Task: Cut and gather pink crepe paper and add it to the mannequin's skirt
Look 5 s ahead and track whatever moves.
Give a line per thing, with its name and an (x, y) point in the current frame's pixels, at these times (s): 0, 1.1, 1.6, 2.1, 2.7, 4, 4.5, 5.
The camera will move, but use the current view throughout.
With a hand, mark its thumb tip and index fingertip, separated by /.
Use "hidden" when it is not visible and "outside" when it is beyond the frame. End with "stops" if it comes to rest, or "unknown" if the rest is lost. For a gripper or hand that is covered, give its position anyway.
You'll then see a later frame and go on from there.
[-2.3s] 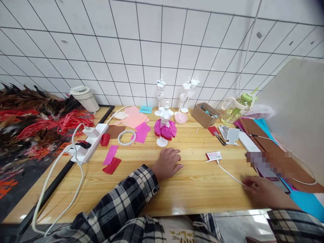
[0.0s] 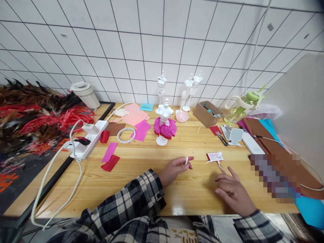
white double-sided tape strip: (187, 161) (179, 164) (179, 164) (179, 164) (179, 165) (182, 172) (175, 164) (166, 153)
left hand: (191, 166)/(195, 163) (181, 171)/(187, 167) (180, 169)/(186, 167) (180, 169)/(185, 167) (181, 171)/(186, 168) (187, 181)/(190, 176) (164, 152)/(182, 158) (161, 159)/(167, 154)
right hand: (213, 191)/(212, 191) (255, 183)/(253, 183) (252, 187)/(251, 186) (257, 193)/(254, 192) (254, 199)/(248, 195) unknown

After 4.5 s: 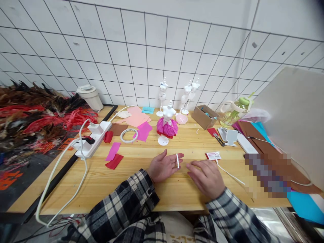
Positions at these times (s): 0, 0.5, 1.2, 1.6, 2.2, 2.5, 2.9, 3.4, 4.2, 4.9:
white double-sided tape strip: (178, 161) (169, 150) (169, 153) (166, 147) (166, 154) (165, 155) (164, 156) (164, 156) (170, 154) (170, 160)
left hand: (167, 149)/(183, 155) (164, 155)/(170, 152) (164, 154)/(163, 157) (164, 152)/(166, 155) (165, 155)/(166, 156) (163, 156)/(163, 156) (164, 156)/(164, 157) (163, 156)/(165, 156) (167, 158)/(166, 161) (168, 162)/(166, 165)
right hand: (193, 173)/(187, 168) (172, 151)/(171, 152) (173, 152)/(171, 149) (167, 157)/(163, 153) (167, 154)/(165, 155) (166, 155)/(163, 156) (166, 156)/(164, 156) (166, 157)/(163, 155) (174, 149)/(175, 151) (215, 108)/(216, 106)

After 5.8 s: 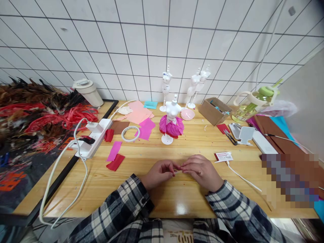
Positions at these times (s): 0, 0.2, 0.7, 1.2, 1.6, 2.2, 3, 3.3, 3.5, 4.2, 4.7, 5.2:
small black-handled snips: (231, 138) (231, 138) (231, 138) (231, 138) (226, 133) (232, 128) (162, 159) (163, 156) (165, 156) (167, 158) stops
magenta crepe paper piece: (145, 132) (145, 132) (145, 132) (145, 132) (145, 132) (145, 132) (141, 130) (142, 128) (137, 131) (153, 154) (152, 151) (152, 150)
left hand: (177, 175)/(173, 176) (174, 164)/(173, 165) (192, 168)/(188, 158) (194, 168)/(190, 155) (192, 167)/(190, 158) (136, 145)/(136, 141) (140, 135)/(140, 134) (136, 131)/(137, 131) (134, 129)/(135, 129) (153, 150)/(155, 146) (147, 146)/(151, 144) (148, 145)/(152, 145)
right hand: (184, 170)/(180, 171) (198, 157)/(193, 158) (194, 144)/(192, 144) (198, 144)/(195, 142) (226, 139)/(225, 137) (229, 131)/(232, 133) (160, 161)/(163, 158) (161, 159)/(162, 154) (163, 156)/(164, 153) (166, 147)/(167, 139) (168, 145)/(168, 138) (168, 146)/(168, 142)

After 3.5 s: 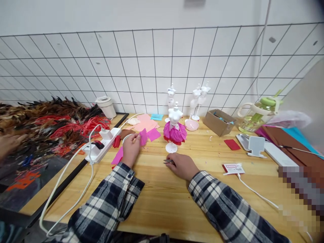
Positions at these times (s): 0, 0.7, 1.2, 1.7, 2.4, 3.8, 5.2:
small black-handled snips: (169, 162) (171, 164) (171, 164) (171, 164) (171, 164) hidden (194, 141)
magenta crepe paper piece: (143, 138) (157, 162) (157, 159) (157, 158) (157, 158) (161, 158) (164, 155)
left hand: (140, 135)/(142, 136) (157, 157)/(159, 154) (151, 153)/(156, 151) (152, 152)/(157, 153) (154, 154)/(157, 154) (163, 165)/(163, 154) (165, 162)/(166, 154)
right hand: (167, 163)/(168, 161) (171, 154)/(172, 147) (173, 152)/(173, 146) (173, 154)/(173, 151) (175, 158)/(173, 153) (168, 167)/(166, 163) (196, 144)/(194, 137)

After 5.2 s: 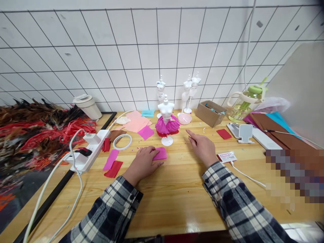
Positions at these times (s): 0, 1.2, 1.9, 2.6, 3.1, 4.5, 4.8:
small black-handled snips: (189, 136) (182, 132) stops
magenta crepe paper piece: (160, 154) (164, 158) (166, 157) (169, 158) (168, 156) (171, 157) (173, 156)
left hand: (162, 161)/(161, 152) (166, 171)/(164, 161) (162, 160)/(162, 161) (167, 164)/(167, 163) (165, 161)/(166, 161) (169, 161)/(169, 158) (169, 160)/(169, 160)
right hand: (191, 139)/(189, 132) (172, 161)/(169, 162) (171, 159)/(172, 160) (178, 156)/(172, 151) (169, 165)/(168, 160) (174, 156)/(177, 159) (176, 157)/(176, 151)

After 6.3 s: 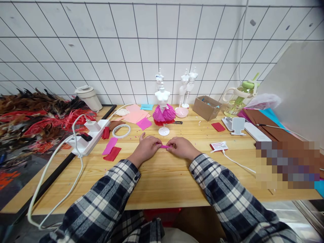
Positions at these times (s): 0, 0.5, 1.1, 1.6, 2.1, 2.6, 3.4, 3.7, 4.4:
magenta crepe paper piece: (164, 146) (165, 144) (165, 145) (164, 146) (164, 147) (165, 147) (161, 138) (161, 137) (158, 136)
left hand: (161, 144)/(161, 145) (162, 143)/(163, 145) (160, 144)/(161, 147) (161, 146)/(161, 147) (161, 145)/(159, 146) (162, 145)/(162, 144) (166, 141)/(164, 142) (166, 142)/(165, 139) (162, 138)/(160, 138)
right hand: (167, 148)/(168, 148) (169, 143)/(170, 145) (165, 150)/(164, 143) (167, 148)/(168, 149) (169, 147)/(169, 145) (169, 147)/(170, 146) (165, 142)/(167, 140) (165, 142)/(167, 137) (175, 128)/(173, 127)

